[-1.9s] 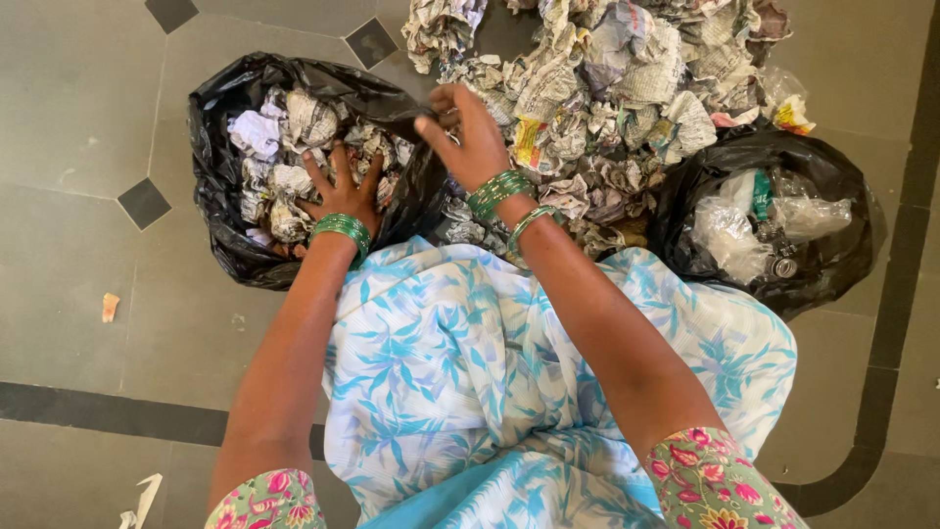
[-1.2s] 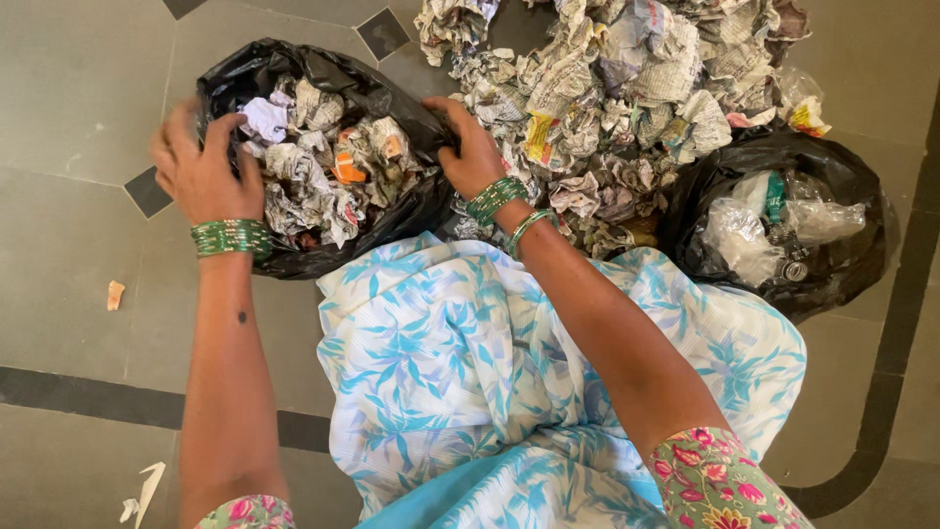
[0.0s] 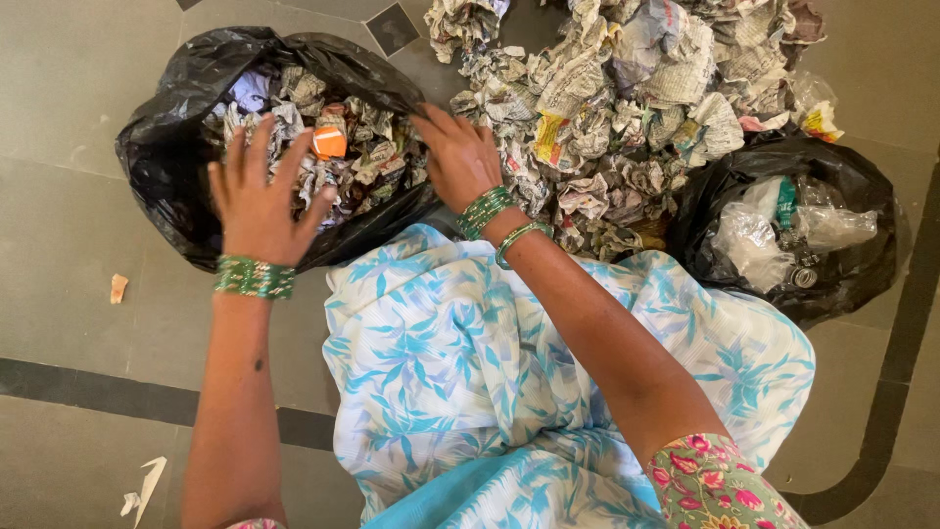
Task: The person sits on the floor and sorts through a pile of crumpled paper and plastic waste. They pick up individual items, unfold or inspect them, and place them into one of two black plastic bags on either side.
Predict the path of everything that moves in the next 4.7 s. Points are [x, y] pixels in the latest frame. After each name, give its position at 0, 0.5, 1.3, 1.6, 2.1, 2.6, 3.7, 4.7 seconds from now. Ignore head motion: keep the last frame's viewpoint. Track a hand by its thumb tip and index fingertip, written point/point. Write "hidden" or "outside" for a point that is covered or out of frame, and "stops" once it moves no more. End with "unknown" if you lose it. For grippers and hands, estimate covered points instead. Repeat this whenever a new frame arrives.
black plastic bag of crumpled paper: [276, 150] [284, 157] [304, 165] stops
newspaper piece with yellow print: [562, 97] [562, 97] [562, 97] [562, 97] [588, 112] [604, 157] [611, 164] [604, 188]
left hand: [332, 192]/[306, 133] [382, 224]/[368, 178] [595, 287]/[592, 251] [592, 303]/[584, 302] [594, 253]/[594, 249] [573, 185]/[556, 166] [584, 192]/[570, 171] [546, 166]/[540, 138]
right hand: [436, 149]/[408, 104] [457, 156]/[442, 73] [613, 218]/[608, 193] [571, 208]/[558, 178] [594, 193]/[595, 155] [659, 201]/[667, 175] [666, 182]/[678, 168] [660, 185]/[670, 158]

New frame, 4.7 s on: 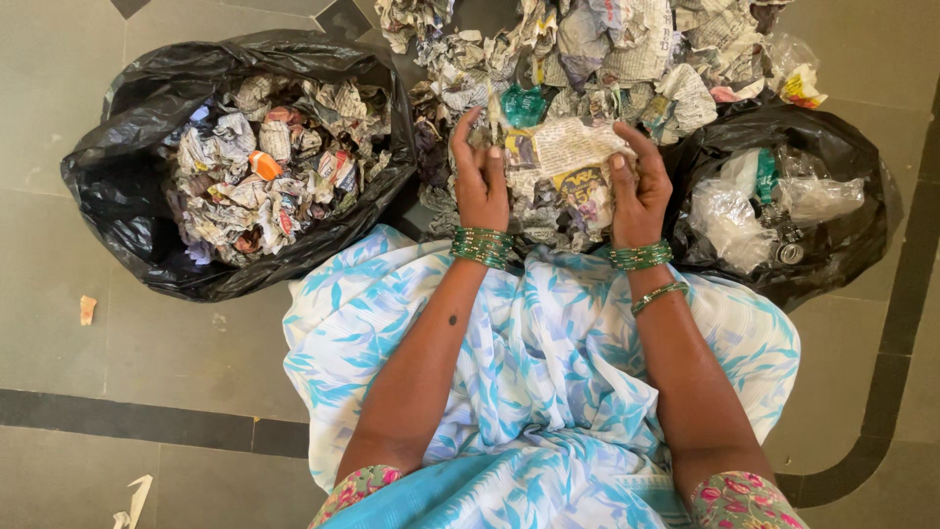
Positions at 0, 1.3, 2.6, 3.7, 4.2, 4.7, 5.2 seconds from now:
newspaper piece with yellow print: [561, 168] [599, 176] [559, 130] [585, 142] [524, 179] [572, 166] [572, 175]
left hand: [495, 149]/[488, 121] [576, 206]/[559, 147] [527, 173]/[502, 162] [548, 184]/[523, 158] [498, 170]/[480, 139] [522, 165]/[535, 139] [555, 173]/[545, 149]
right hand: [615, 160]/[623, 131] [642, 140]/[646, 134] [575, 173]/[591, 153] [597, 163]/[636, 121] [542, 251]/[545, 183] [611, 164]/[611, 138] [570, 187]/[570, 156]

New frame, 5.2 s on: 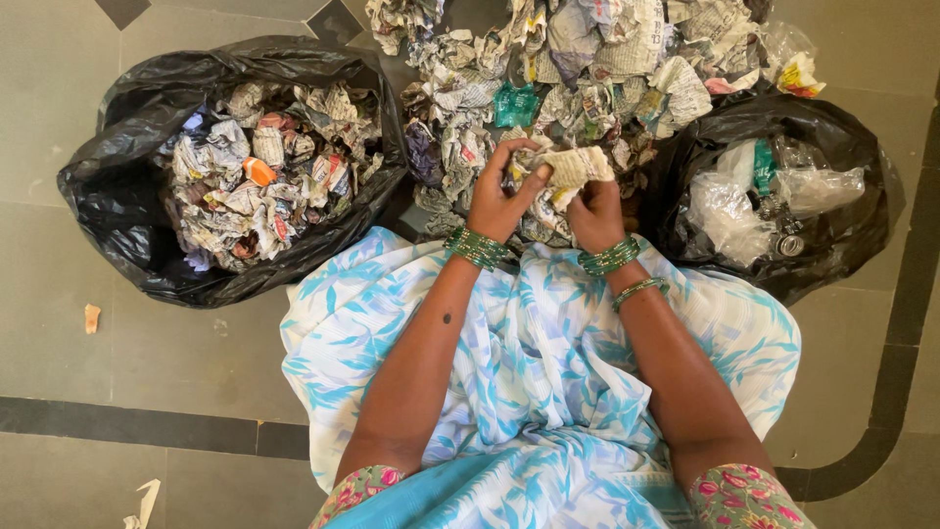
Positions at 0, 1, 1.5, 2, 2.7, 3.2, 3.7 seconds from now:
newspaper piece with yellow print: [562, 173] [553, 185] [561, 175] [532, 202] [551, 201] [556, 188] [520, 207]
left hand: [545, 171]/[535, 148] [541, 166]/[547, 150] [552, 183]/[563, 160] [527, 172]/[539, 200] [518, 168]/[557, 152] [547, 187]/[563, 173] [514, 169]/[525, 167]
right hand: [562, 185]/[561, 154] [578, 163]/[574, 171] [566, 180]/[564, 185] [527, 209]/[522, 172] [565, 178]/[553, 205] [563, 182]/[565, 145] [516, 224]/[506, 178]

